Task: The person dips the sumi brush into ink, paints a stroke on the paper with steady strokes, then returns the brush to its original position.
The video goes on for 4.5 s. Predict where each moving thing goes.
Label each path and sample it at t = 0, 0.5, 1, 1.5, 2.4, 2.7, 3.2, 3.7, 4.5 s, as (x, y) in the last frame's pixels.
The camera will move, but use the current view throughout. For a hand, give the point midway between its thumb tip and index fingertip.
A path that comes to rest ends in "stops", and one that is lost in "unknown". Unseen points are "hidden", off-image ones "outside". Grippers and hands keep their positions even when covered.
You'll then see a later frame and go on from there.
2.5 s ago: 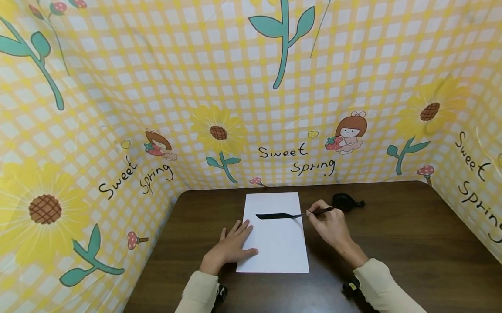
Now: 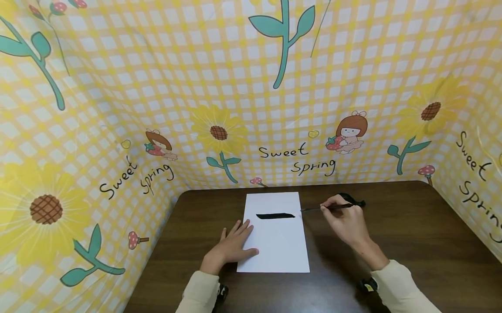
thin dark sumi brush: (325, 208) (336, 203) (342, 199) (348, 196) (360, 191) (362, 190) (365, 189) (369, 187) (371, 192)
right hand: (314, 206) (321, 201) (327, 196) (334, 193) (344, 189) (345, 189) (349, 187) (353, 185) (355, 189)

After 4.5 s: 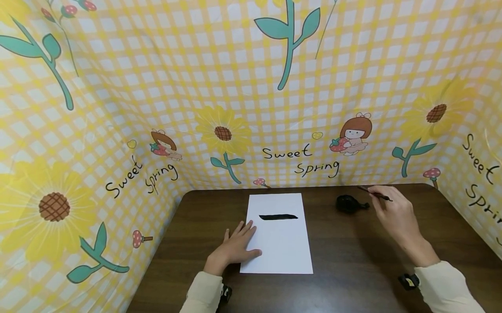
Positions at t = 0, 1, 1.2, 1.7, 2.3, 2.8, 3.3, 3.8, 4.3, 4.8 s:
thin dark sumi brush: (375, 194) (370, 202) (369, 204) (366, 211) (366, 216) (366, 220) (365, 223) stops
right hand: (359, 191) (357, 203) (357, 203) (355, 212) (354, 220) (353, 224) (352, 225) (352, 230) (354, 232) (355, 234)

